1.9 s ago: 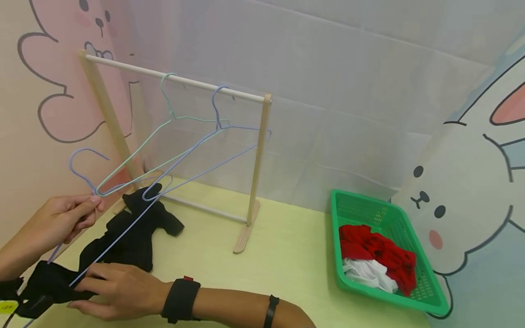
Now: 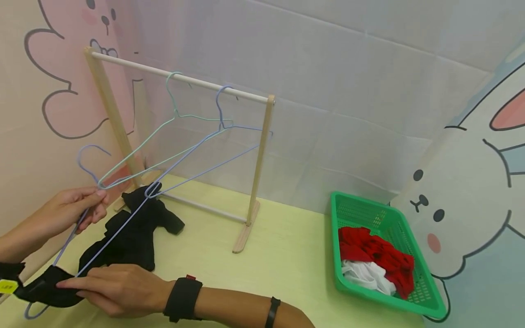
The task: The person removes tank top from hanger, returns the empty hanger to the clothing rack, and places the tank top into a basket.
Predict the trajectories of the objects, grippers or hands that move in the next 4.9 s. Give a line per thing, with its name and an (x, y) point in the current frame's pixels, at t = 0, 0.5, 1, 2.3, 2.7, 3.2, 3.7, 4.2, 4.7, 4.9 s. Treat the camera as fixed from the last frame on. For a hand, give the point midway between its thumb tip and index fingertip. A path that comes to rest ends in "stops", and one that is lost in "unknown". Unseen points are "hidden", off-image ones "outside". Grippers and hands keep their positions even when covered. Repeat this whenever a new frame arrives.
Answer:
black tank top: (128, 241) (127, 242) (127, 243) (132, 247) (130, 247) (128, 251) (129, 254) (137, 258) (140, 262) (143, 263)
blue wire hanger: (103, 218) (102, 217) (102, 216) (89, 193) (85, 186) (84, 175) (88, 162) (99, 141) (105, 132) (106, 124)
left hand: (103, 202) (105, 199) (103, 200) (91, 177) (85, 169) (86, 158) (90, 145) (98, 123) (106, 113) (107, 106)
right hand: (72, 289) (73, 303) (88, 301) (149, 240) (139, 237) (129, 244) (133, 249) (136, 257) (140, 262) (144, 262)

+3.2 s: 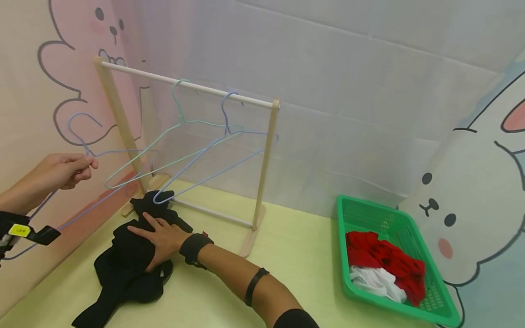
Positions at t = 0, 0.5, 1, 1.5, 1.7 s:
black tank top: (135, 256) (136, 259) (144, 263) (147, 267) (150, 268)
blue wire hanger: (93, 180) (97, 168) (108, 148) (113, 139) (114, 131)
left hand: (95, 164) (99, 151) (107, 130) (115, 120) (115, 113)
right hand: (136, 249) (140, 254) (143, 262) (147, 267) (150, 267)

